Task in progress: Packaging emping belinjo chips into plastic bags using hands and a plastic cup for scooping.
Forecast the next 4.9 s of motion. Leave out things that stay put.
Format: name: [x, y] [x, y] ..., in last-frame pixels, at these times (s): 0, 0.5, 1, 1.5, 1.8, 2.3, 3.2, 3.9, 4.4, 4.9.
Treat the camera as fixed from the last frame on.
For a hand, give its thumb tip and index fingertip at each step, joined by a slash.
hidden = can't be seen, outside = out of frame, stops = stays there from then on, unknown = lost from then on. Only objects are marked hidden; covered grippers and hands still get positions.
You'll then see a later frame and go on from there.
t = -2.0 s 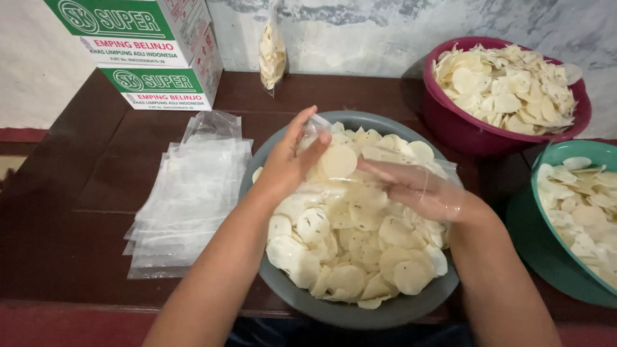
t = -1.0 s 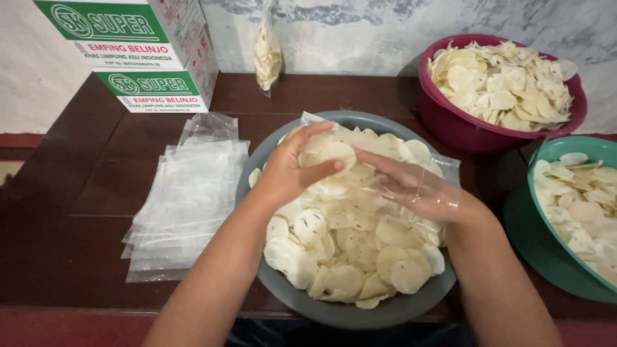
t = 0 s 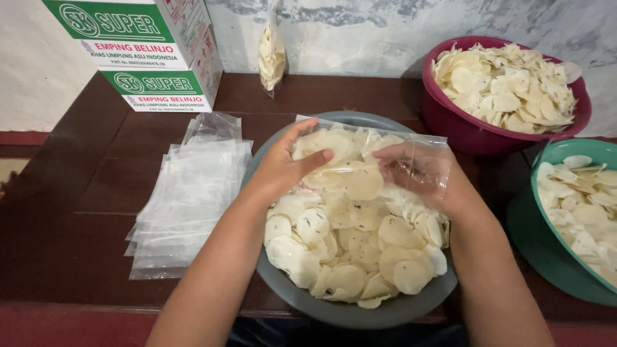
clear plastic bag of chips: [368, 162] [369, 165] [354, 127] [338, 115] [339, 124] [343, 121] [341, 122] [337, 129] [355, 152] [362, 162]
small stack of speckled chips: hidden hidden hidden hidden hidden hidden [356, 211] [444, 133] [394, 160] [360, 178]
left hand: [332, 153]/[316, 120] [331, 158]/[316, 120] [293, 128]/[288, 106] [264, 117]/[263, 95] [271, 119]/[265, 99] [286, 123]/[274, 98] [286, 122]/[270, 98] [299, 130]/[273, 99] [323, 151]/[305, 114] [332, 158]/[316, 119]
right hand: [389, 177]/[376, 154] [394, 181]/[369, 161] [464, 140]/[469, 123] [347, 186]/[345, 167] [365, 181]/[371, 175] [352, 221]/[366, 186] [361, 226]/[341, 198] [446, 131]/[485, 128] [409, 152]/[425, 139] [387, 178]/[383, 169]

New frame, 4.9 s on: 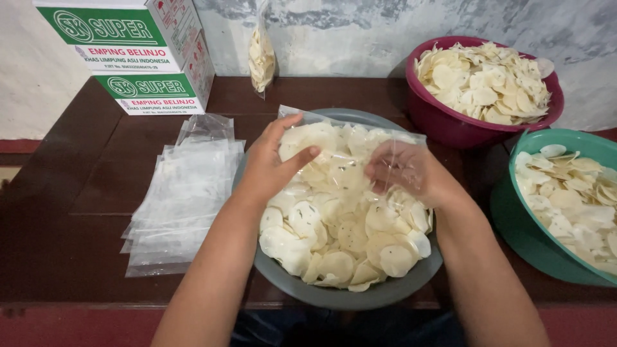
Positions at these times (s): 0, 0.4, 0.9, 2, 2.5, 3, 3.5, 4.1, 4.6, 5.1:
clear plastic bag of chips: [349, 156] [353, 164] [362, 169] [353, 154] [360, 161] [361, 158] [354, 177] [360, 174] [362, 181] [360, 180]
left hand: [320, 152]/[303, 115] [325, 163]/[311, 121] [337, 211]/[329, 126] [333, 183]/[312, 123] [335, 199]/[322, 129] [297, 130]/[282, 104] [291, 134]/[294, 121] [301, 136]/[299, 114] [312, 150]/[299, 117] [309, 142]/[302, 115]
right hand: [373, 171]/[369, 163] [369, 186]/[349, 155] [379, 192]/[364, 172] [389, 168]/[379, 145] [377, 184]/[363, 158] [367, 179]/[357, 158] [373, 198]/[351, 171] [366, 192]/[346, 166] [360, 192]/[347, 160] [372, 205]/[353, 174]

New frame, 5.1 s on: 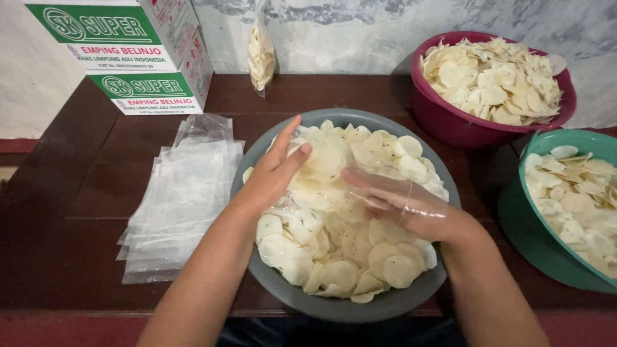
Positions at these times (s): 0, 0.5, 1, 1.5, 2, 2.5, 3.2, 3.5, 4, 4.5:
clear plastic bag of chips: [361, 185] [362, 182] [365, 182] [361, 183] [353, 176] [352, 176] [350, 172] [355, 189] [349, 177] [346, 168]
left hand: [308, 147]/[301, 118] [321, 174]/[292, 117] [314, 170]/[287, 119] [313, 162]/[300, 122] [305, 161]/[282, 119] [304, 159]/[285, 121] [302, 158]/[282, 124] [302, 165]/[289, 129] [307, 159]/[285, 118] [306, 156]/[274, 108]
right hand: [373, 211]/[353, 179] [373, 203]/[352, 163] [372, 207]/[348, 174] [356, 201]/[342, 193] [366, 208]/[354, 202] [363, 211]/[346, 198] [376, 205]/[360, 181] [367, 225]/[333, 201] [377, 199]/[347, 189] [377, 197]/[352, 174]

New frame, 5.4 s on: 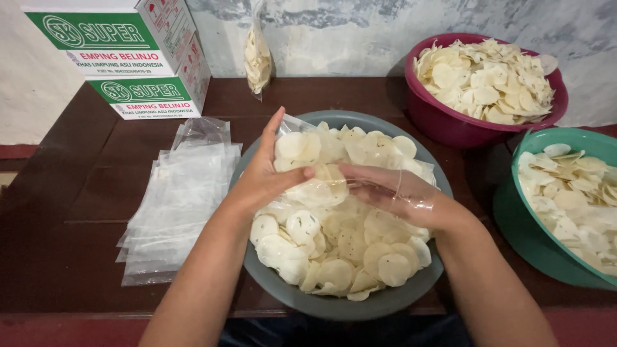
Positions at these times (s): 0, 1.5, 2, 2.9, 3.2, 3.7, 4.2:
clear plastic bag of chips: [349, 172] [305, 148] [312, 157] [319, 164] stops
small stack of yellowish chips: hidden hidden [425, 225] [371, 166] [343, 161] [325, 174] [316, 169]
left hand: [316, 172]/[281, 109] [252, 151]/[226, 125] [261, 158]/[232, 125] [270, 161]/[238, 123] [273, 161]/[239, 122] stops
right hand: [366, 198]/[346, 171] [397, 186]/[386, 169] [423, 244]/[423, 218] [372, 169]/[378, 150] [354, 158]/[361, 145] [347, 165]/[344, 152] [353, 175]/[354, 156]

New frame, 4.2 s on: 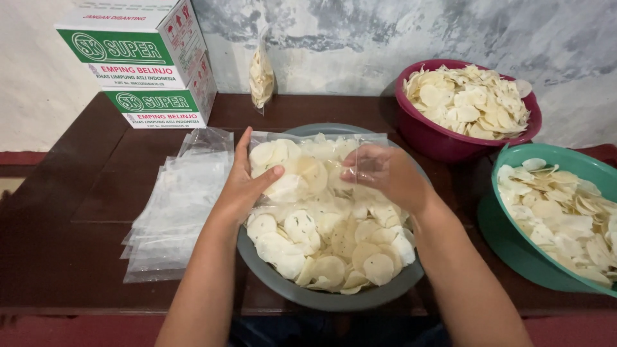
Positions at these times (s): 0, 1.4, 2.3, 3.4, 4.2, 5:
clear plastic bag of chips: [314, 169] [328, 182] [312, 154] [322, 173] [332, 179] [303, 140]
left hand: [276, 169]/[245, 131] [299, 190]/[266, 136] [304, 186]/[275, 133] [306, 198]/[288, 144] [312, 211]/[302, 151] [296, 175]/[261, 130]
right hand: [345, 180]/[346, 163] [349, 194]/[327, 177] [367, 163]/[361, 151] [354, 189]/[344, 178] [357, 190]/[335, 186] [309, 236]/[308, 206]

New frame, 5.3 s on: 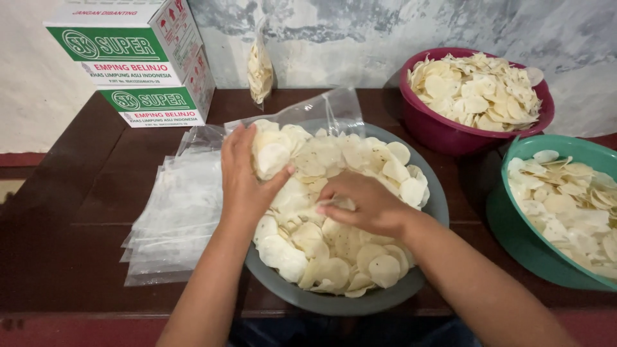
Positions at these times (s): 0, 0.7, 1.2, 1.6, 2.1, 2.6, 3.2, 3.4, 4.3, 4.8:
clear plastic bag of chips: [299, 138] [313, 154] [329, 172] [323, 165] [328, 170] [330, 166] [331, 173] stops
small stack of speckled chips: [330, 206] [364, 147] [346, 171] [338, 165] [332, 181] [339, 177] [334, 186] [334, 191] [335, 188] hidden
left hand: [292, 171]/[255, 127] [303, 186]/[275, 137] [315, 208]/[304, 137] [319, 196]/[302, 142] [319, 199]/[309, 147] [322, 196]/[309, 143] [321, 203]/[310, 149] stops
right hand: [327, 211]/[324, 203] [361, 146]/[367, 136] [362, 170]/[349, 150] [358, 161]/[350, 147] [355, 171]/[348, 162] [362, 162]/[360, 153] [359, 183]/[341, 160] [358, 187]/[339, 160] [351, 188]/[353, 181] [365, 183]/[341, 156]

